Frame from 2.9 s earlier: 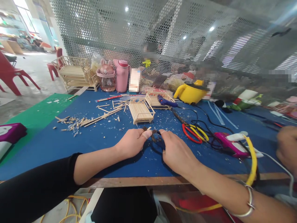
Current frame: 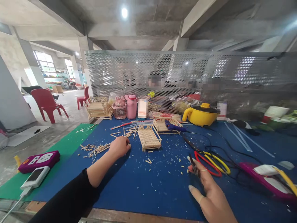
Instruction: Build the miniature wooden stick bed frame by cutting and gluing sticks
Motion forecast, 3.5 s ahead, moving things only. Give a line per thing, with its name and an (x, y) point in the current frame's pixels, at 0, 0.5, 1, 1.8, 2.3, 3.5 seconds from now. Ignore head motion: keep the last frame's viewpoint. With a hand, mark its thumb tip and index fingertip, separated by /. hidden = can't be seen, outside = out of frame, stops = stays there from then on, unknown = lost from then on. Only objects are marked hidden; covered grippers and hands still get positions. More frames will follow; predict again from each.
dark-handled cutting pliers: (195, 168) (191, 168) (193, 172) (179, 166) (171, 166) (170, 174)
thin wooden stick: hidden hidden hidden (152, 167) (153, 163) (155, 161)
left hand: (129, 145)/(129, 144) (133, 135)/(131, 132) (136, 135)/(134, 132) (161, 162)/(157, 164) (160, 161)/(158, 165) (159, 161)/(153, 176)
right hand: (190, 181)/(192, 159) (193, 184)/(189, 160) (192, 184)/(188, 159) (190, 187)/(179, 160) (189, 187)/(170, 161) (180, 186)/(166, 171)

